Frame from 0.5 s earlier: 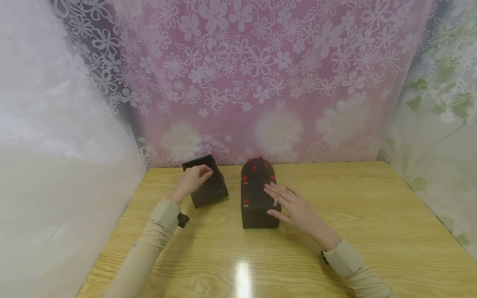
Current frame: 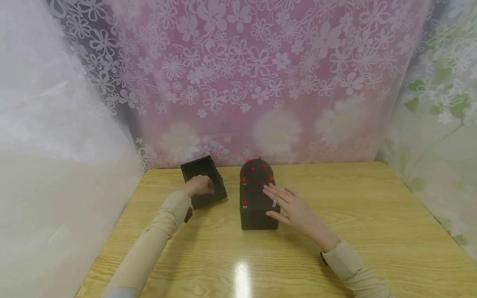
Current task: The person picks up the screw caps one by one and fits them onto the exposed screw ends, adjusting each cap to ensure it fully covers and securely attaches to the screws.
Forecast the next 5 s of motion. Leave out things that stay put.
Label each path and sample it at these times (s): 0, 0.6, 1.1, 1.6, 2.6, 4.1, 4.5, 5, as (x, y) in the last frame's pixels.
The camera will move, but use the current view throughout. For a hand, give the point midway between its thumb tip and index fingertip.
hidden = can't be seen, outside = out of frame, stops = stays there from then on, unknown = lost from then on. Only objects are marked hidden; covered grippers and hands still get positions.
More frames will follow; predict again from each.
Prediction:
small red screw cap: hidden hidden hidden hidden hidden (218, 197) (225, 196) (243, 189)
left hand: (219, 191) (221, 192) (211, 191) (210, 190) (215, 187) (226, 191) (233, 189) (250, 186)

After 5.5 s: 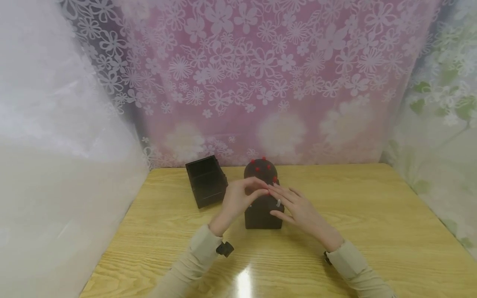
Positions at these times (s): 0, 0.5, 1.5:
small red screw cap: (268, 191) (279, 198) hidden
left hand: (273, 189) (284, 194) (286, 199)

